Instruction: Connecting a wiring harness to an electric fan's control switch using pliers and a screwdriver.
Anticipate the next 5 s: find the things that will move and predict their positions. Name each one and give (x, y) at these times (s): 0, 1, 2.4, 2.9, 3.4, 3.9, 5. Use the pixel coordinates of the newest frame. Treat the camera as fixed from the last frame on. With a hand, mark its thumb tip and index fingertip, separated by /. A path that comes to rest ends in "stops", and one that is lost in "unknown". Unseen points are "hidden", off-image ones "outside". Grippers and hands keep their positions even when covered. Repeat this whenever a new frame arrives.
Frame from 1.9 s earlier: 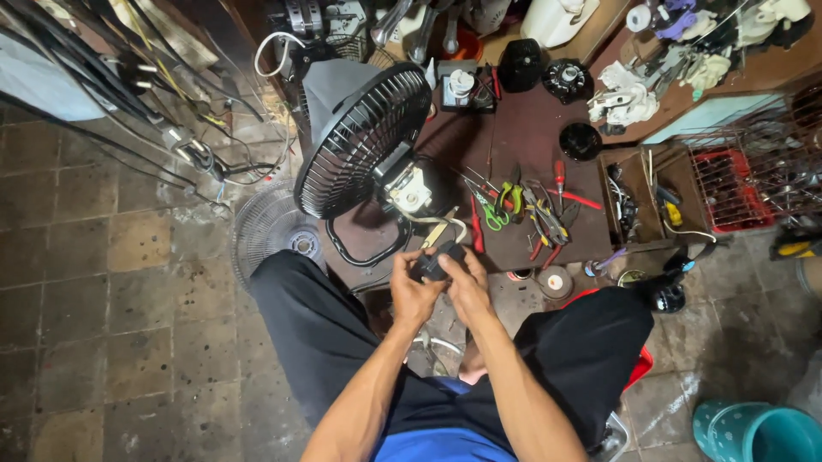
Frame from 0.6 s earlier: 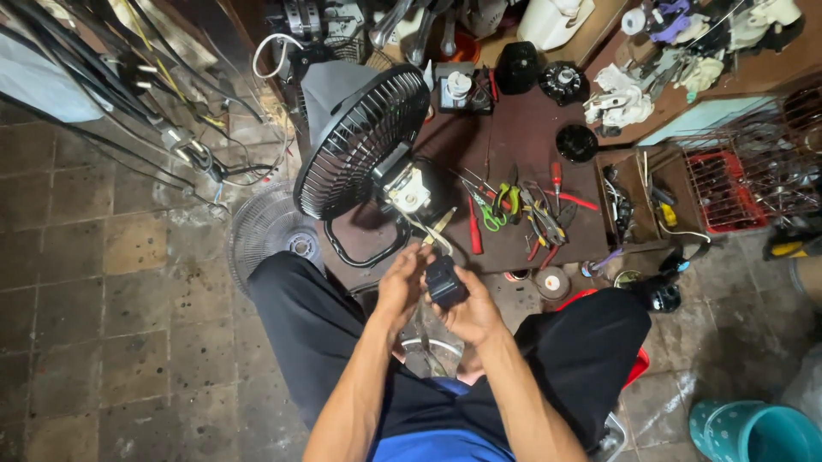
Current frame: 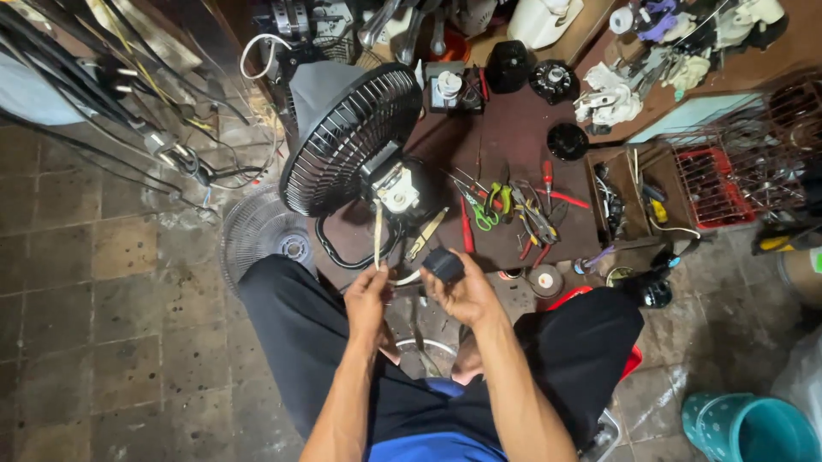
black switch box with wiring: (442, 266) (428, 253) (426, 241) (423, 240) (423, 241) (425, 236) (423, 234)
black switch cover: (444, 266) (431, 254) (421, 246) (419, 245) (414, 249) stops
cream sleeved wiring harness: (378, 250) (383, 237) (395, 226) (388, 224) (386, 228) (388, 227) (392, 226)
left hand: (385, 267)/(384, 264) (387, 265)/(380, 259) (404, 245)/(391, 232) (394, 243)/(390, 239) (391, 246)/(389, 245) (397, 250)/(389, 243) (406, 257)/(393, 238)
right hand: (451, 252)/(431, 266) (433, 234)/(420, 253) (409, 253)/(436, 235) (410, 251)/(440, 235) (411, 253)/(441, 234) (417, 245)/(446, 230) (410, 243)/(443, 230)

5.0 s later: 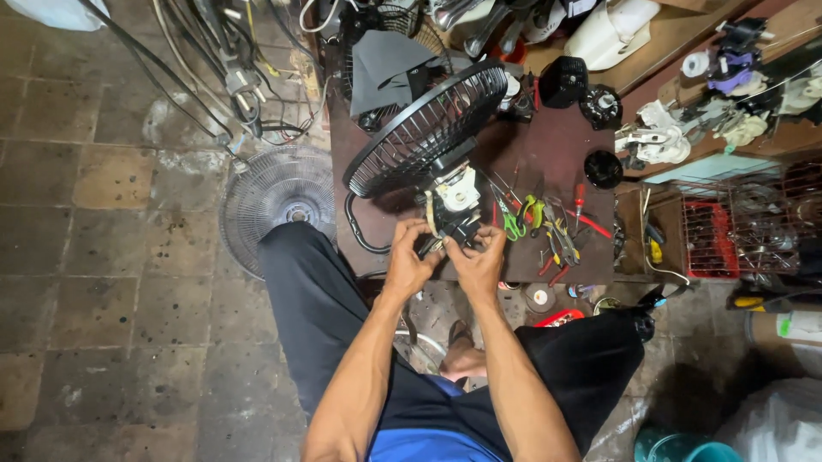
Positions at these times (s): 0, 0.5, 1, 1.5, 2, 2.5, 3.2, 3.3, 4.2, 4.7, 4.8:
black switch box with wiring: (462, 234) (466, 232) (465, 235) (462, 237) (462, 237) (471, 249) (485, 242) (485, 240) (472, 257) stops
black switch cover: (450, 241) (454, 241) (454, 241) (455, 242) (455, 242) (463, 252) (436, 248) (427, 250) (400, 277) stops
cream sleeved wiring harness: (430, 218) (432, 223) (430, 218) (429, 217) (428, 219) (443, 229) stops
left hand: (442, 253)/(432, 232) (453, 262)/(435, 243) (440, 250)/(432, 239) (439, 250)/(425, 223) (433, 255)/(428, 226) (463, 270)/(433, 236) (434, 259)/(404, 237) (414, 253)/(398, 239) (391, 270)/(410, 274) stops
right hand: (447, 240)/(483, 233) (454, 235)/(493, 218) (449, 245)/(489, 224) (442, 246)/(481, 227) (443, 248)/(481, 228) (466, 260)/(477, 235) (517, 233)/(499, 237) (512, 228)/(498, 234) (522, 270)/(518, 285) (524, 271)/(519, 287) (519, 271)/(522, 295)

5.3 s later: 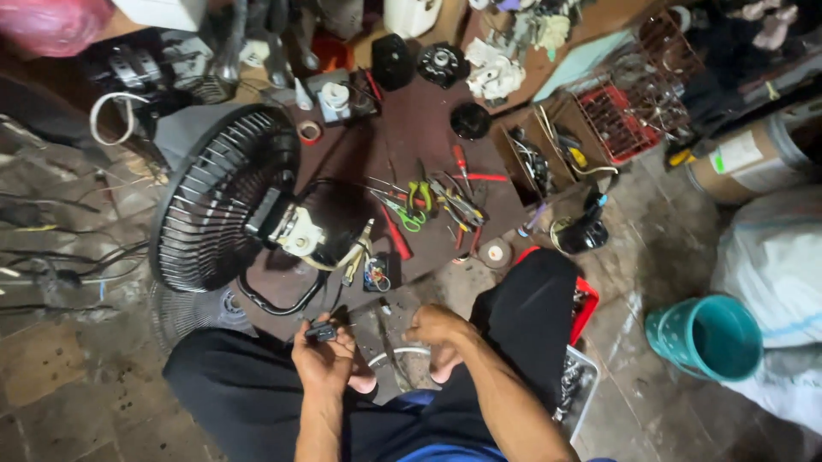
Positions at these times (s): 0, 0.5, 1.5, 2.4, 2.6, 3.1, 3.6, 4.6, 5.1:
black switch cover: (321, 332) (330, 331) (381, 362) (353, 336) (347, 331) (343, 319) (339, 315) (341, 328) (325, 341)
red-handled screwdriver: (397, 237) (397, 237) (397, 237) (397, 237) (397, 237) (413, 240) (394, 328) (385, 347) (438, 310)
left hand: (307, 323)/(326, 318) (316, 319)/(333, 320) (399, 335)/(375, 343) (335, 316)/(358, 320) (328, 318)/(354, 316) (351, 317)/(327, 313) (350, 316)/(330, 308) (356, 335)/(341, 317) (313, 346)/(315, 350)
right hand: (404, 337)/(421, 341) (415, 345)/(428, 348) (420, 375)/(429, 375) (425, 319)/(428, 322) (409, 251)/(417, 248) (421, 254)/(422, 252) (384, 339)/(387, 322) (374, 359)/(369, 340) (435, 326)/(435, 301)

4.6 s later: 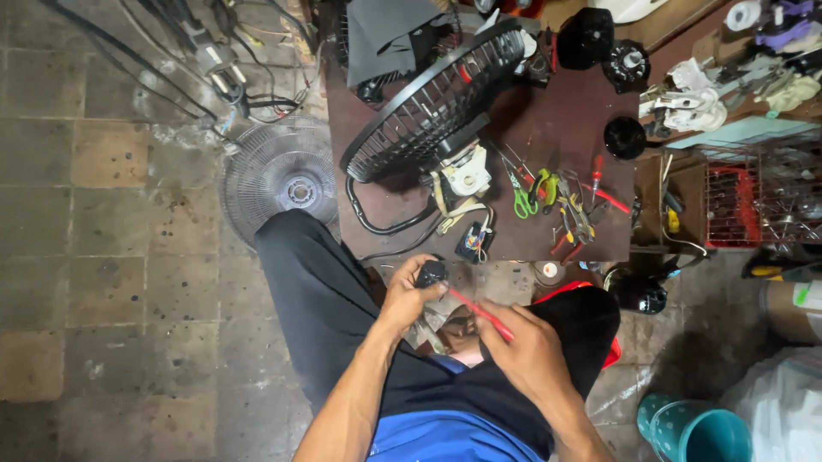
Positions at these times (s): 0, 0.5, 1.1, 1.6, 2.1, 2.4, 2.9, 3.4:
black switch cover: (432, 273) (444, 283) (430, 271) (428, 249) (424, 244) (420, 243) stops
red-handled screwdriver: (483, 314) (544, 306) (514, 221) (506, 214) (505, 225) stops
left hand: (446, 288)/(439, 264) (440, 284)/(435, 287) (449, 281)/(429, 262) (442, 261)/(420, 240) (444, 260)/(414, 234) (438, 267)/(407, 249) (412, 298)/(401, 279) (414, 348)/(427, 332)
right hand: (483, 323)/(481, 303) (549, 322)/(556, 299) (517, 236)/(527, 220) (526, 227)/(534, 221) (529, 288)/(535, 280) (494, 355)/(496, 351) (460, 382)/(461, 367) (487, 427)/(486, 398)

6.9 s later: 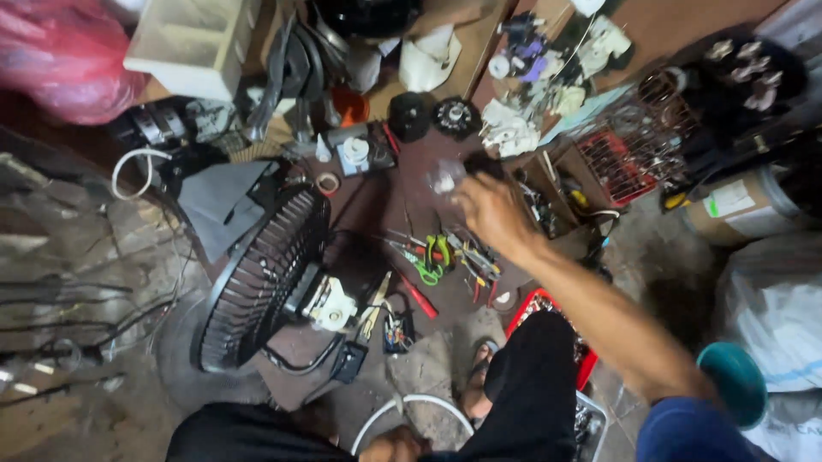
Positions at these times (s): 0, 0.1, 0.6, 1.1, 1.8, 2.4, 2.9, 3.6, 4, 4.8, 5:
clear cup with candle: (446, 178) (450, 214) (459, 291) (458, 293) (458, 293) (458, 304) (454, 303) (436, 373) (436, 383) (449, 383) (453, 389)
yellow lighter: hidden hidden hidden hidden hidden hidden hidden (463, 264) (495, 392) (488, 401) (489, 407)
left hand: (427, 457)/(413, 453) (427, 431)/(412, 431) (420, 416)/(408, 427) (416, 423)/(408, 430) (447, 400)/(443, 387) (474, 317)/(447, 294) (472, 318)/(447, 293) (448, 395)/(425, 363) (448, 405)/(425, 375) (456, 406)/(444, 365) (458, 416)/(453, 372)
right hand: (464, 201)/(453, 202) (470, 236)/(463, 235) (474, 311)/(464, 308) (465, 341)/(470, 332) (473, 267)/(462, 262) (447, 263)/(447, 263) (446, 261)/(451, 257) (469, 266)/(468, 268) (493, 402)/(489, 387) (495, 390)/(484, 399) (495, 395)/(482, 374)

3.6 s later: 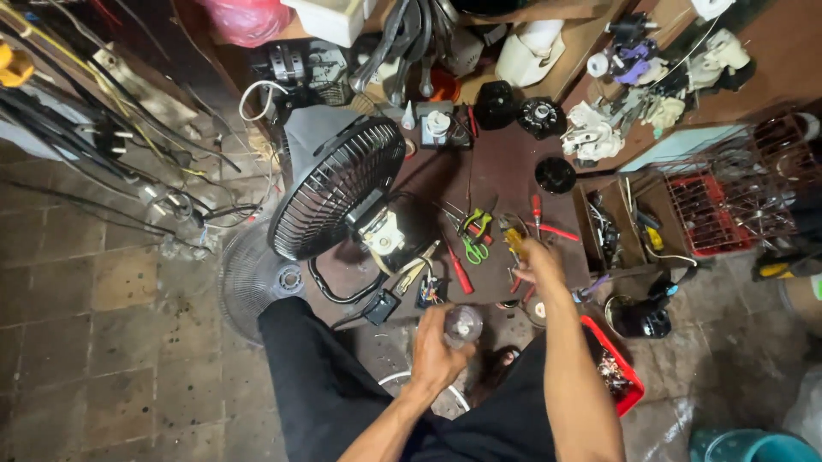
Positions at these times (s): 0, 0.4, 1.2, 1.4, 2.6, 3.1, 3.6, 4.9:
clear cup with candle: (462, 325) (460, 334) (472, 336) (474, 342) (479, 352) (479, 362) (478, 359) (482, 355)
yellow lighter: (515, 241) (514, 362) (504, 362) (504, 366) (502, 370) (499, 379) (502, 380) (505, 376)
left hand: (468, 344)/(455, 310) (465, 353)/(451, 320) (473, 356)/(472, 314) (472, 364)/(479, 322) (477, 376)/(492, 333) (471, 385)/(494, 346) (473, 383)/(496, 344) (481, 381)/(495, 339)
right hand: (521, 244)/(518, 248) (509, 370)/(509, 356) (514, 353)/(501, 360) (513, 356)/(506, 336) (501, 369)/(494, 362) (504, 373)/(494, 374) (505, 371)/(493, 373) (509, 367)/(494, 362)

